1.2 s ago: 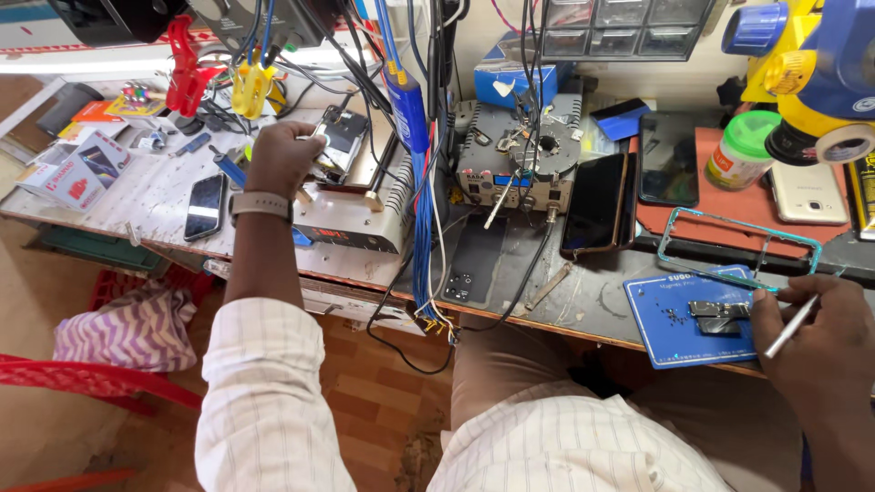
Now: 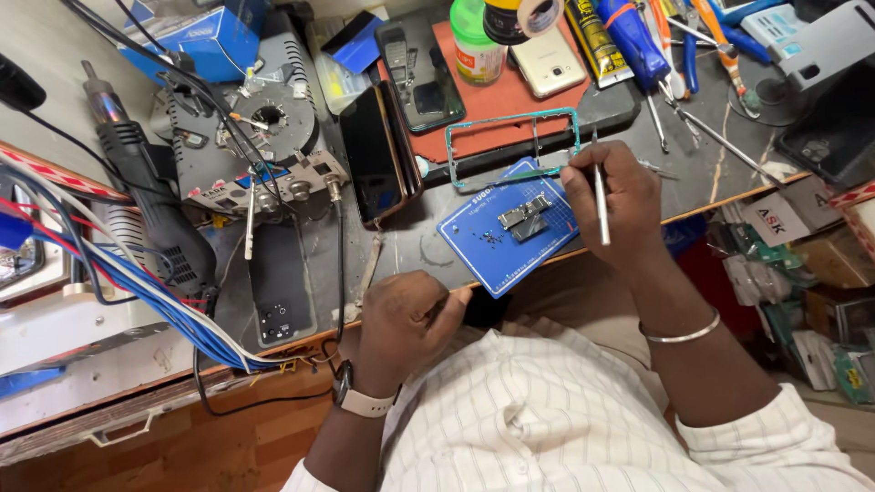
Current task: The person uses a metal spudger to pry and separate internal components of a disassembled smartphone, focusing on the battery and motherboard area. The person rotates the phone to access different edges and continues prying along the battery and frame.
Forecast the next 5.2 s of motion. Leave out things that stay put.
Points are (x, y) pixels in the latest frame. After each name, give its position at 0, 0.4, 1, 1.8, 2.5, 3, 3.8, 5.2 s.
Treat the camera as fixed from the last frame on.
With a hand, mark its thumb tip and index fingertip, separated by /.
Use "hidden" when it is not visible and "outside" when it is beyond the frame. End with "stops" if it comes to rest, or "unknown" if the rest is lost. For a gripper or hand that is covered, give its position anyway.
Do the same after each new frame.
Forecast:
teal phone frame: (513, 150) (511, 150) (511, 145) (508, 150) (591, 110) (366, 294) (278, 267) (278, 267)
metal spudger: (600, 195) (603, 203) (616, 209) (567, 208) (659, 179) (470, 290) (640, 195) (619, 189)
left hand: (468, 294)/(431, 315) (496, 304)/(443, 312) (481, 290)/(445, 312) (471, 285)/(443, 309) (489, 285)/(460, 292) (384, 363)/(364, 343) (392, 288)/(354, 274) (485, 261)/(452, 281)
right hand: (568, 168)/(579, 164) (569, 173)/(582, 167) (572, 180)/(578, 165) (562, 179)/(555, 163) (641, 156)/(644, 143) (453, 286)/(420, 270) (595, 197)/(612, 172) (572, 171)/(583, 157)

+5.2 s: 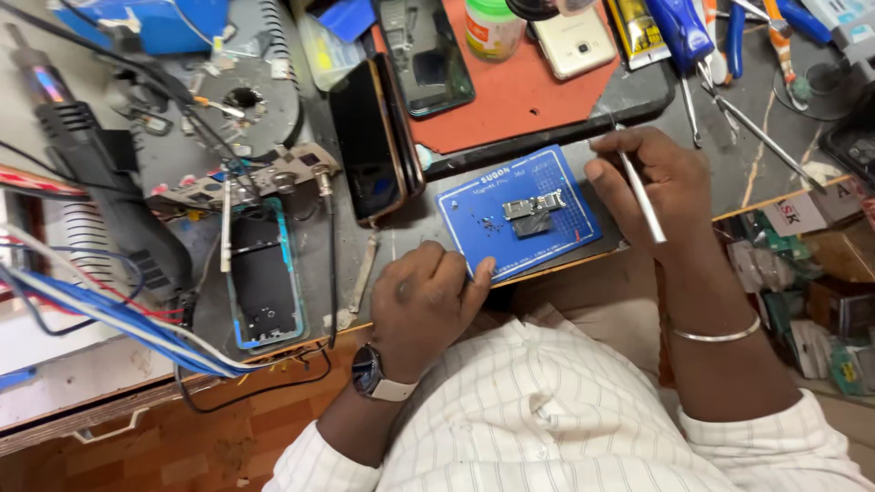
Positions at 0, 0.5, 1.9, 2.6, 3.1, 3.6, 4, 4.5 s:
metal spudger: (638, 189) (627, 202) (611, 202) (589, 220) (587, 222) (622, 200) (621, 198) (587, 230)
phone motherboard: (532, 213) (532, 213) (538, 194) (518, 181) (519, 183) (518, 188) (486, 221) (492, 227)
left hand: (490, 264)/(454, 286) (491, 267)/(460, 266) (527, 205)/(516, 185) (502, 187)/(498, 182) (505, 188)/(500, 183) (507, 189)/(503, 179) (472, 229)/(466, 221) (485, 236)/(475, 221)
right hand: (588, 166)/(601, 150) (578, 178)/(579, 166) (562, 188)/(571, 161) (548, 212)/(560, 202) (547, 211)/(559, 202) (587, 192)/(587, 181) (584, 199)/(591, 186) (554, 235)/(562, 224)

